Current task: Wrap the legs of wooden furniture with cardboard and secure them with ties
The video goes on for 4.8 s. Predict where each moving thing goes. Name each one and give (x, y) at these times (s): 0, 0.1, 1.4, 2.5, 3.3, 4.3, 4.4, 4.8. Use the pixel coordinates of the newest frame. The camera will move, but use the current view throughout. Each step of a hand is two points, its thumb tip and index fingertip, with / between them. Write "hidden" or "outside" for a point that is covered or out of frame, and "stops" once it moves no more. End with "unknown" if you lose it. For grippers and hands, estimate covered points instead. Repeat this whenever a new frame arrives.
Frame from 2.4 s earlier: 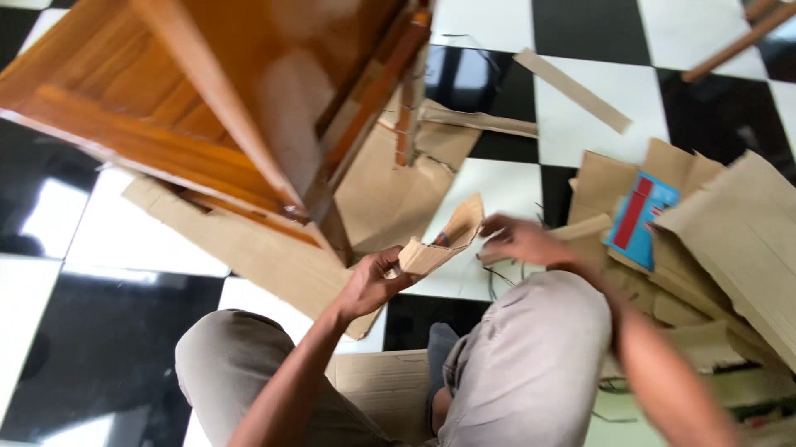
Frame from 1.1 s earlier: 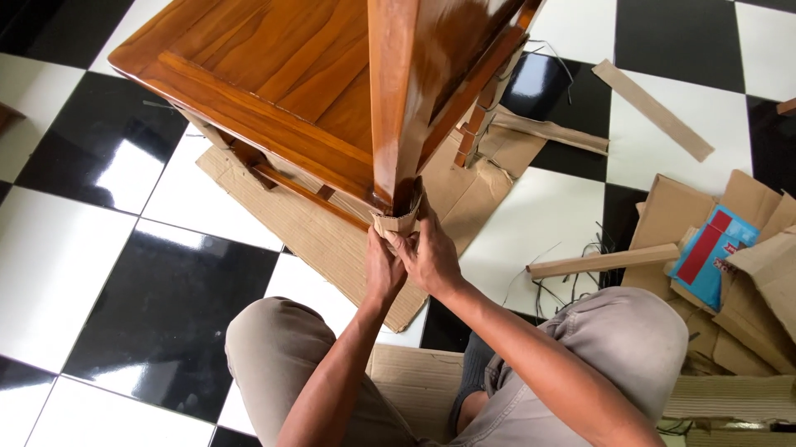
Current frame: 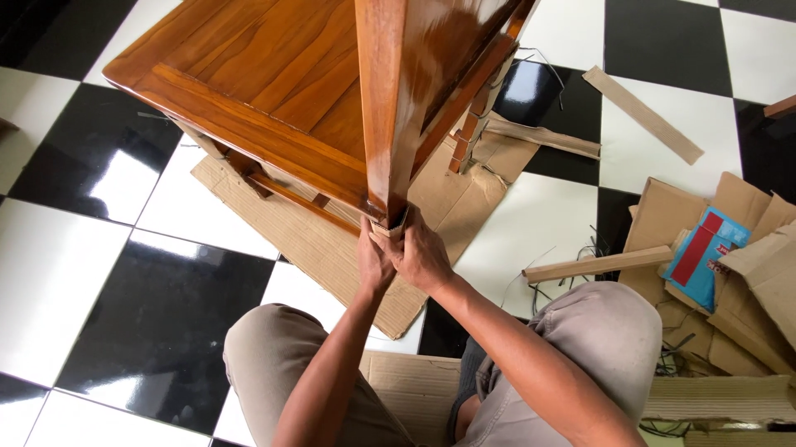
thin black tie: hidden hidden hidden (451, 221) (404, 219) (409, 189) (410, 190) (407, 213)
left hand: (407, 238)/(376, 208) (405, 234)/(381, 209) (405, 219)/(383, 210) (410, 222)/(391, 209) (407, 230)/(388, 202) (377, 204)/(383, 194) (381, 203)/(387, 194) (389, 220)/(399, 216)
right hand: (375, 233)/(400, 200) (372, 231)/(396, 204) (523, 322)/(521, 309) (457, 224)/(459, 219) (378, 228)/(386, 189) (422, 188)/(410, 164) (420, 188)/(409, 163) (419, 196)/(411, 169)

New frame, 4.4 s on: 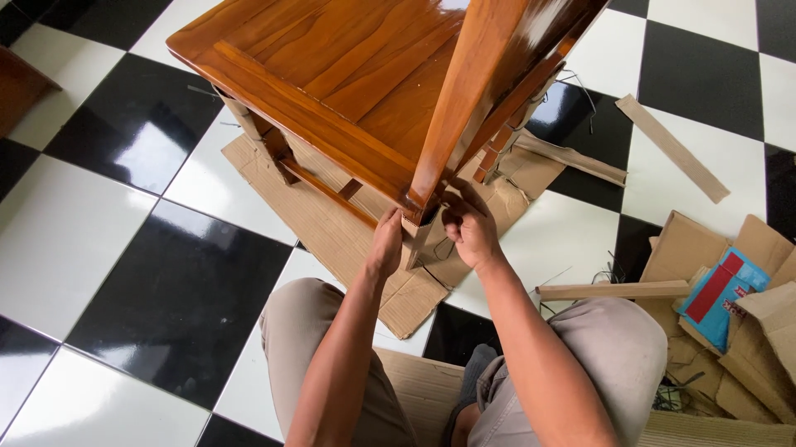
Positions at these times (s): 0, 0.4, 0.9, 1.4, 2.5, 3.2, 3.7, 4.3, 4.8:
thin black tie: (438, 202) (431, 225) (430, 228) (432, 229) (389, 218) (408, 234) (408, 239) (408, 248) (408, 247)
left hand: (405, 211)/(412, 203) (410, 228)/(419, 226) (419, 230)/(428, 226) (407, 220)/(416, 224) (369, 215)/(375, 214) (402, 240)/(403, 236) (389, 250)/(389, 246) (409, 258)/(409, 267) (415, 258)/(412, 261)
right hand: (452, 203)/(444, 176) (448, 211)/(443, 183) (448, 222)/(454, 172) (442, 228)/(445, 184) (390, 225)/(419, 215) (407, 238)/(425, 214) (417, 258)/(412, 251) (413, 272)/(404, 270) (416, 275)/(413, 274)

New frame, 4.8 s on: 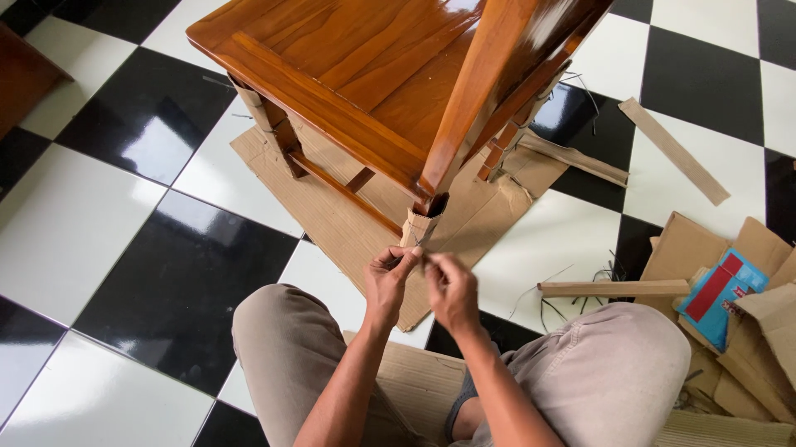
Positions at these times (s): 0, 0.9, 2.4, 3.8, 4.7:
thin black tie: (418, 237) (425, 237) (422, 230) (427, 223) (430, 217)
left hand: (424, 247)/(422, 251) (437, 254)/(432, 252) (408, 223)/(423, 225) (412, 217)/(419, 232) (389, 212)/(398, 226)
right hand: (425, 265)/(421, 263) (422, 225)/(435, 226) (427, 237)/(426, 240) (443, 230)/(444, 224) (444, 216)/(442, 217)

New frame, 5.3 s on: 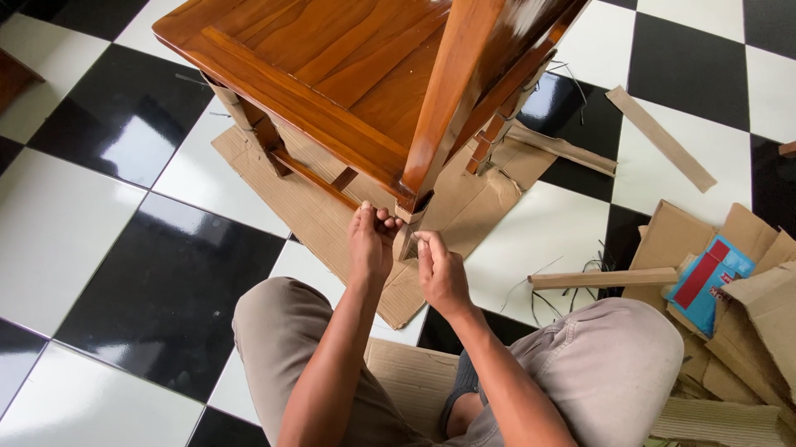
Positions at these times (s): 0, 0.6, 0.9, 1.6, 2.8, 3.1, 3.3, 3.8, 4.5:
left hand: (362, 201)/(370, 211) (397, 241)/(400, 254) (413, 251)/(414, 263) (411, 265)/(417, 259) (399, 230)/(402, 229) (403, 231)/(404, 234) stops
right hand: (423, 242)/(414, 237) (409, 253)/(403, 257) (407, 263)/(408, 272) (418, 244)/(415, 240) (412, 241)/(410, 238) (412, 242)/(413, 237) (413, 241)/(411, 239) (413, 243)/(408, 239) (417, 240)/(415, 235)

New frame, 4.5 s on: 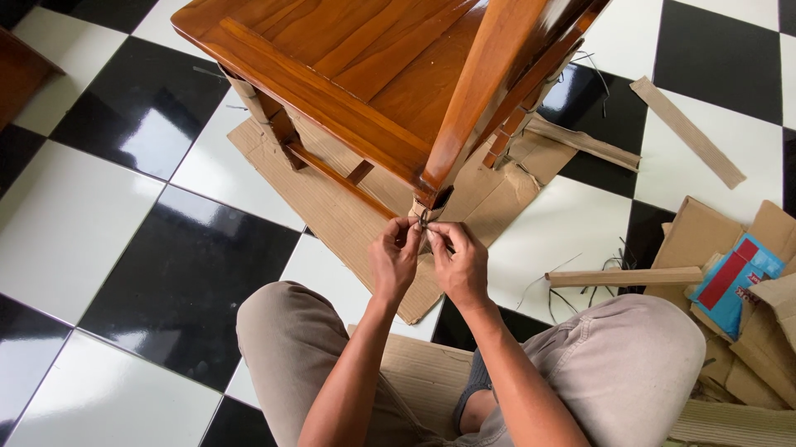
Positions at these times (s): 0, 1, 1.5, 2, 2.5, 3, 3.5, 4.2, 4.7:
thin black tie: (423, 221) (421, 231) (424, 238) (408, 228) stops
thin black tie: hidden hidden hidden hidden hidden (569, 332) (471, 282) (464, 263) (476, 265)
left hand: (421, 226)/(422, 223) (402, 216)/(406, 214) (429, 228)/(405, 217) (430, 263)/(412, 253) (485, 322)/(478, 307) (485, 329)/(481, 315) (477, 295)/(475, 295) (481, 282)/(478, 281) (412, 244)/(386, 237)
right hand: (433, 232)/(430, 227) (437, 248)/(441, 251) (454, 263)/(457, 264) (467, 296)/(466, 297) (507, 327)/(516, 325) (547, 342)/(556, 339) (483, 319)/(474, 303) (480, 285)/(477, 286) (482, 276)/(478, 282)

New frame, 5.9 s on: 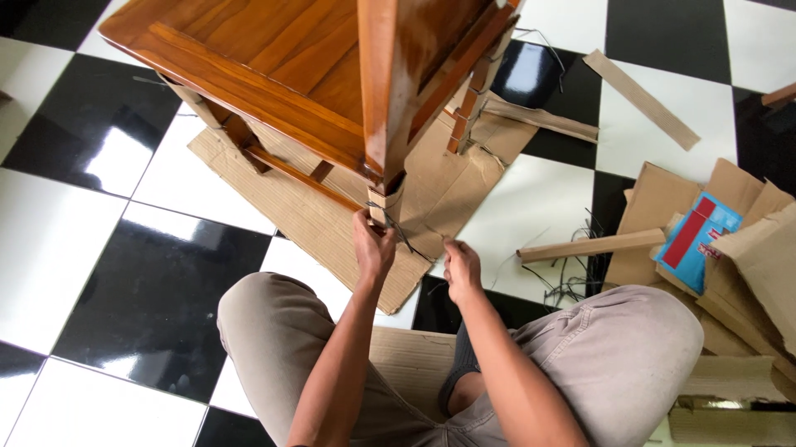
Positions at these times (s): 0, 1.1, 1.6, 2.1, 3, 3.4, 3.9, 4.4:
thin black tie: (435, 233) (406, 206) (395, 234) (393, 242) (405, 231) (404, 233) (402, 218) (401, 219)
left hand: (389, 230)/(374, 212) (373, 216)/(371, 216) (381, 232)/(382, 235) (393, 236)/(389, 240) (399, 232)/(397, 232) (400, 234)/(398, 235) (389, 225)/(387, 226) (376, 223)/(380, 230)
right hand: (445, 239)/(444, 246) (409, 206)/(413, 210) (403, 232)/(403, 236) (386, 251)/(392, 259) (398, 219)/(396, 226) (394, 222)/(396, 223) (405, 215)/(404, 215) (405, 216)/(404, 217)

